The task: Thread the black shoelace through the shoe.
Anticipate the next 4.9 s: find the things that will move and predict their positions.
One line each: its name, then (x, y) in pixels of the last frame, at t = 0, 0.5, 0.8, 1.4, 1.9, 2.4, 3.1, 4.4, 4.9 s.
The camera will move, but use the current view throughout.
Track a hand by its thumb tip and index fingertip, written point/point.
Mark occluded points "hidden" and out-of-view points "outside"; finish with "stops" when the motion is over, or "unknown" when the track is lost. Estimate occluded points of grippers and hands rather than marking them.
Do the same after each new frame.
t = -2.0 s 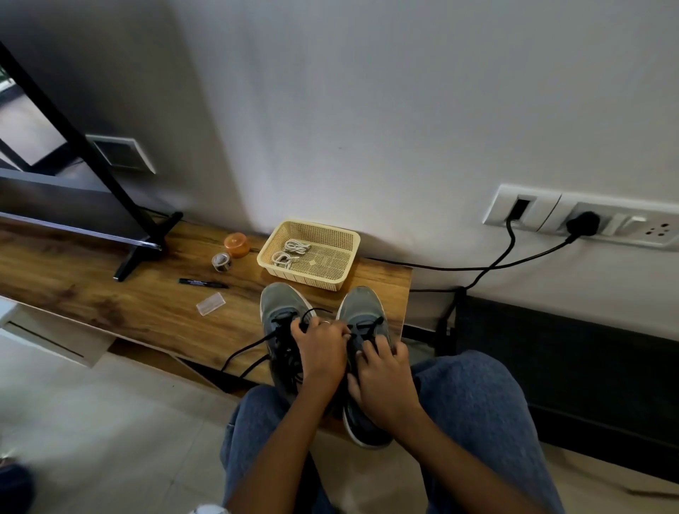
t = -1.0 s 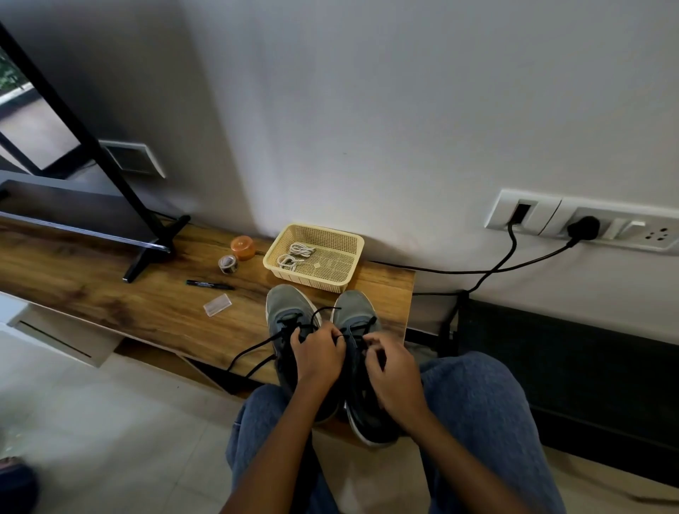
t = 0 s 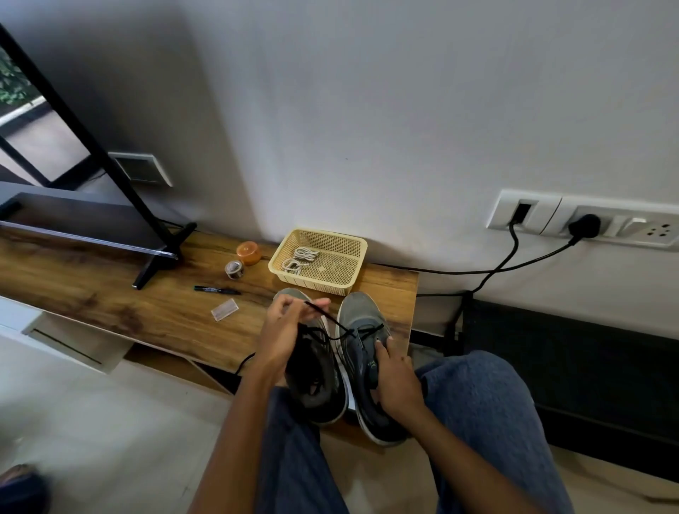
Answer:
black shoelace: (339, 325) (316, 332) (335, 340) (355, 334) (351, 336) (343, 336) (316, 311) (333, 314) (370, 331)
left hand: (304, 303)/(305, 308) (211, 316)/(207, 313) (273, 330)/(269, 322) (343, 330)/(346, 338) (336, 338)/(336, 349) (353, 384)/(350, 375) (353, 374)/(354, 363) (284, 212)/(294, 205) (359, 316)/(366, 313)
right hand: (375, 384)/(379, 334) (375, 384)/(379, 335) (376, 385)/(380, 335) (378, 383)/(379, 335) (372, 386)/(378, 336) (378, 341)/(374, 324) (325, 305)/(327, 309) (374, 389)/(385, 403) (370, 352)/(379, 347)

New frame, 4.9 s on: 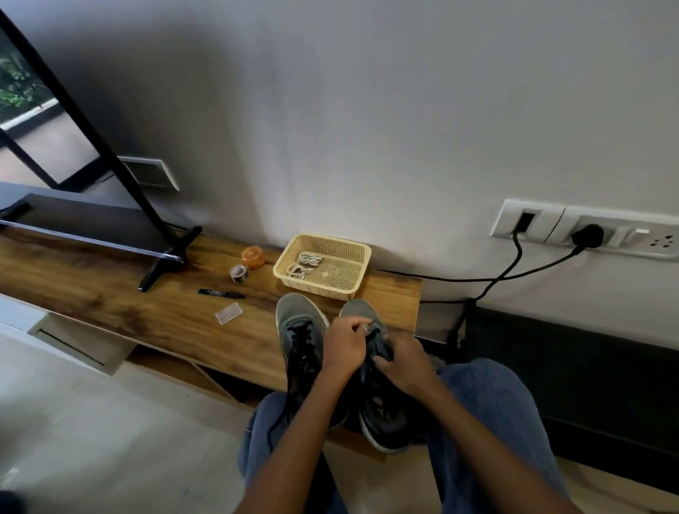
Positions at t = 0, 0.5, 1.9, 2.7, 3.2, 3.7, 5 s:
black shoelace: (373, 337) (383, 339) (383, 340) (387, 346) (384, 339) (395, 332) (385, 342)
left hand: (363, 322)/(370, 319) (376, 339)/(377, 342) (377, 340)/(380, 343) (377, 340)/(378, 343) (378, 342)/(378, 340) (387, 334)/(383, 340) (384, 341)/(372, 346)
right hand: (373, 358)/(382, 353) (395, 346)/(382, 342) (393, 347)/(381, 338) (391, 357)/(386, 351) (387, 339)/(387, 341) (414, 322)/(409, 327) (389, 338)/(390, 336)

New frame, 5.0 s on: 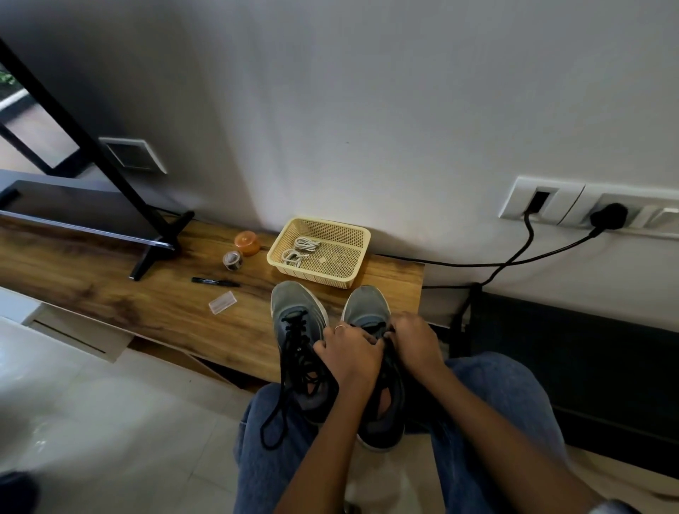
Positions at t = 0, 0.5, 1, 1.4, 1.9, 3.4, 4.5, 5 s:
black shoelace: (384, 333) (402, 313) (397, 310) (379, 330) (390, 335) (356, 343) stops
left hand: (382, 332)/(370, 337) (374, 331)/(368, 339) (375, 331)/(371, 337) (377, 336)/(372, 342) (375, 341)/(375, 347) (345, 350)/(346, 348) (345, 351)/(344, 342) (353, 350)/(353, 344)
right hand: (388, 329)/(389, 326) (437, 289)/(438, 295) (435, 285)/(422, 280) (381, 330)/(384, 330) (411, 342)/(410, 346) (369, 343)/(363, 348) (366, 347)/(361, 348) (368, 348)/(367, 347)

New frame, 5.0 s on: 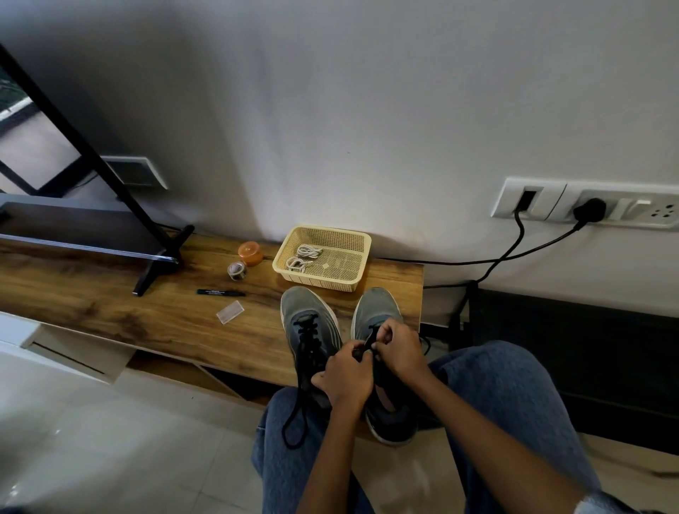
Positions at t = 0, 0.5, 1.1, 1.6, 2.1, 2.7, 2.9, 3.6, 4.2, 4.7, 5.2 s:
black shoelace: (370, 340) (370, 340) (367, 340) (371, 336) (353, 339) (376, 333) (375, 334) (375, 333) (380, 334) (370, 339) (368, 346)
left hand: (366, 348)/(364, 342) (353, 346)/(363, 340) (353, 346)/(363, 340) (347, 337)/(357, 342) (253, 339)/(257, 335) (375, 354)/(374, 347) (362, 336)/(361, 334) (354, 333)/(352, 317) (365, 331)/(363, 341) (332, 336)/(336, 347) (325, 363)/(330, 376)
right hand: (379, 346)/(380, 343) (385, 344)/(385, 343) (381, 342)/(378, 342) (369, 361)/(383, 355) (378, 356)/(392, 358) (376, 355)/(388, 356) (378, 355)/(390, 356) (379, 353)/(392, 355) (379, 352)/(388, 349) (380, 353)/(391, 353) (379, 353)/(390, 356)

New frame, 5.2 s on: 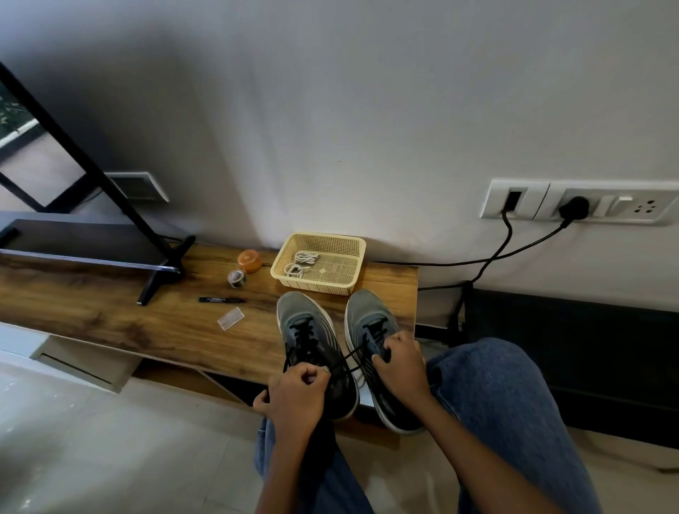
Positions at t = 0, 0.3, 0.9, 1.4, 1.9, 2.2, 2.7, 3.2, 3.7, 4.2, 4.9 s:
black shoelace: (361, 346) (363, 345) (374, 334) (372, 333) (366, 334) (346, 321) (320, 302) (356, 346) (372, 347) (373, 334) (389, 333)
left hand: (320, 363)/(325, 375) (326, 364)/(329, 371) (364, 333)/(361, 346) (358, 334)/(364, 335) (337, 311)/(342, 334) (281, 277)/(298, 294) (202, 221)/(233, 225) (341, 325)/(352, 316) (374, 358)/(378, 334) (377, 342)/(381, 345) (382, 327)/(382, 328)
right hand: (374, 353)/(384, 355) (376, 353)/(385, 355) (374, 352)/(382, 348) (374, 353)/(379, 347) (375, 352)/(379, 344) (374, 351)/(379, 346) (371, 353)/(380, 345) (361, 364)/(349, 373) (382, 366)/(382, 364) (385, 329)/(387, 343) (403, 335)/(390, 339)

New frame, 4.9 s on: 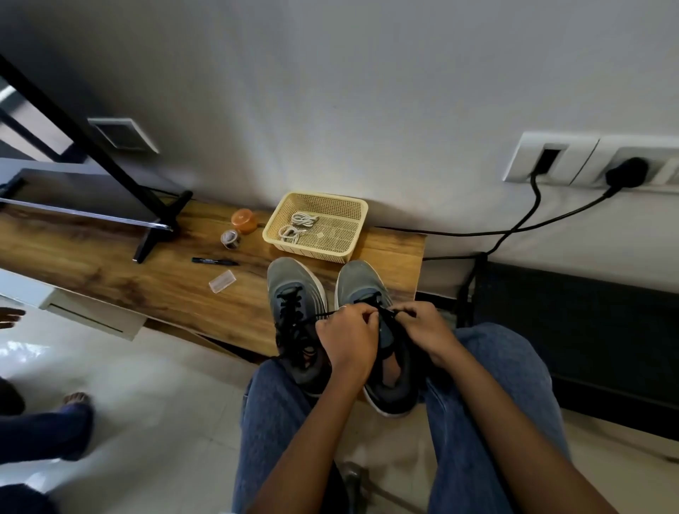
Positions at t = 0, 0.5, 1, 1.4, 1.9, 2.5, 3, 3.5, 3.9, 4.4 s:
black shoelace: (381, 311) (382, 312) (380, 313) (377, 310) (382, 308) (383, 305) (392, 288) (373, 308) stops
left hand: (373, 305)/(373, 304) (374, 311)/(375, 314) (373, 311)/(373, 313) (374, 312)/(375, 312) (373, 312)/(372, 307) (381, 333)/(373, 329) (381, 331)/(376, 335) (387, 331)/(378, 332) (386, 331)/(375, 327) (379, 329)/(371, 328)
right hand: (396, 314)/(381, 317) (400, 316)/(382, 315) (390, 318)/(377, 319) (382, 308)/(380, 310) (417, 297)/(410, 299) (421, 293)/(412, 299) (520, 171)/(510, 174) (412, 279)/(407, 282) (384, 302)/(387, 303) (392, 311)/(394, 315)

